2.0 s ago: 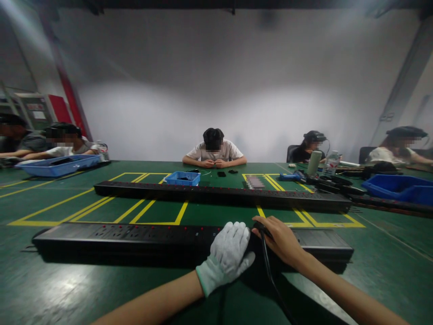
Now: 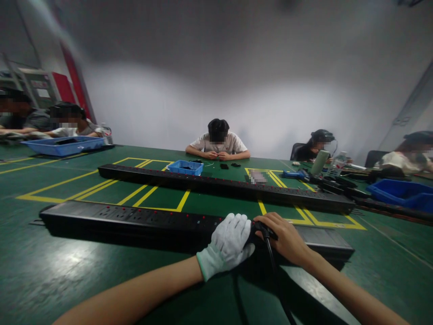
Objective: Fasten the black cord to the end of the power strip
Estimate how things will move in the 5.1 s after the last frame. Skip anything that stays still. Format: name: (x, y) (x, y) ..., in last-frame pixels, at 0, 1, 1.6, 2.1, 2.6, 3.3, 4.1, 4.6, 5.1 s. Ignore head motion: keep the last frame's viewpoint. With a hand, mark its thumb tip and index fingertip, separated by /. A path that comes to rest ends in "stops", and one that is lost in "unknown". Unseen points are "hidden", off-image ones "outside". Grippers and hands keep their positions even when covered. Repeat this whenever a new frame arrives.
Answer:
black power cord with plug: (272, 258) (269, 267) stops
right hand: (259, 231)/(253, 222) (264, 235)/(259, 216) stops

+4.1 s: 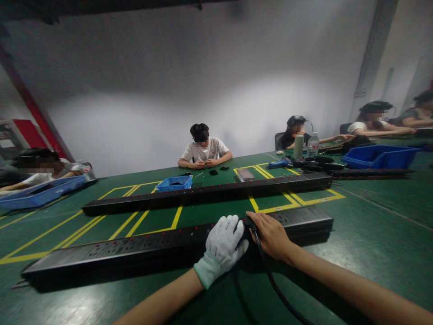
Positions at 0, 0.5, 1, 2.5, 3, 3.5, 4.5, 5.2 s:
left hand: (244, 240)/(244, 223) (243, 240)/(243, 225) (244, 240)/(243, 225) (240, 235)/(242, 231) (238, 235)/(243, 233) (239, 234)/(242, 225) (235, 225)/(232, 227) (229, 222)/(230, 223)

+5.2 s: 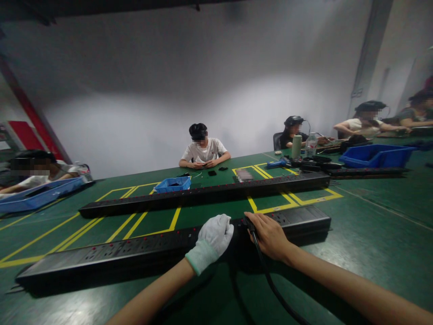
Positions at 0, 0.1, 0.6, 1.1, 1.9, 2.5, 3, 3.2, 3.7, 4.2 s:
black power cord with plug: (260, 256) (261, 257) (260, 256) (261, 257) (261, 257) (260, 257) (261, 256) (267, 250) (266, 246) (241, 248)
left hand: (228, 223)/(229, 223) (228, 223)/(229, 223) (228, 224)/(229, 221) (228, 224)/(228, 221) (228, 222)/(228, 222) (232, 224)/(230, 222) (233, 225)/(231, 222) (234, 229)/(233, 220) (236, 241)/(234, 220) (222, 243)/(221, 223)
right hand: (253, 229)/(245, 214) (253, 229)/(245, 215) (252, 229)/(245, 214) (252, 229)/(245, 214) (253, 229)/(244, 214) (253, 229)/(244, 214) (253, 226)/(244, 216) (252, 221)/(246, 212) (242, 220)/(240, 214) (232, 219)/(226, 213)

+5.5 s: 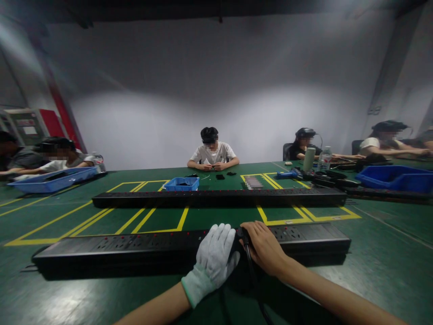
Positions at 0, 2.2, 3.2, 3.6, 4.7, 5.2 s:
black power cord with plug: (251, 265) (302, 263) (304, 267) stops
long black power strip with red lights: (191, 251) (239, 245) stops
left hand: (234, 251)/(236, 230) (276, 220)/(274, 224) (264, 224)/(266, 223) (264, 225)/(268, 223) (268, 223)/(262, 224) (269, 225)/(269, 221)
right hand: (246, 239)/(240, 230) (286, 237)/(280, 226) stops

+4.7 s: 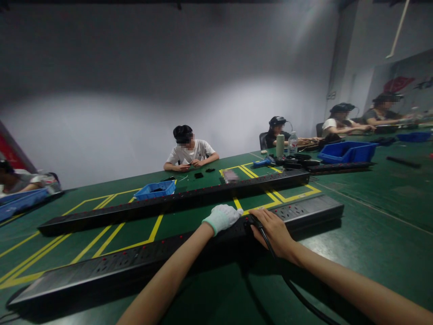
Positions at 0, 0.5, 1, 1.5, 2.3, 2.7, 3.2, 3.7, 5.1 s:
left hand: (240, 214)/(236, 215) (241, 215)/(243, 211) (243, 219)/(243, 216) (243, 217)/(242, 217) (242, 217)/(244, 215) (242, 216)/(239, 220) (242, 218)/(242, 218) (241, 219)/(241, 218) (243, 219)/(245, 218)

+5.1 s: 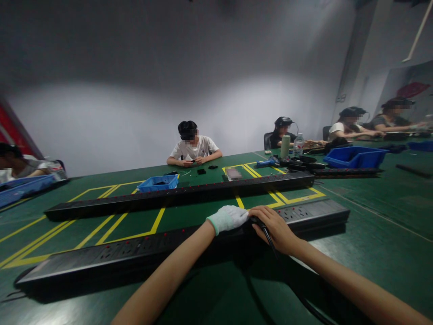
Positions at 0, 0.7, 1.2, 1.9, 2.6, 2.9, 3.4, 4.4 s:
black power cord with plug: (273, 247) (273, 247) (273, 248) (273, 248) (273, 248) (273, 247) (278, 244) (282, 238)
left hand: (245, 218)/(248, 216) (248, 216)/(243, 218) (245, 218)/(243, 218) (246, 216)/(243, 217) (246, 218)/(245, 219) (247, 216)/(245, 217) (246, 218)/(248, 216) (227, 222)/(233, 218)
right hand: (256, 223)/(247, 215) (256, 223)/(244, 212) (255, 222)/(243, 211) (257, 223)/(246, 211) (256, 224)/(256, 203) (255, 224)/(255, 207) (258, 218)/(257, 205) (255, 216)/(256, 211)

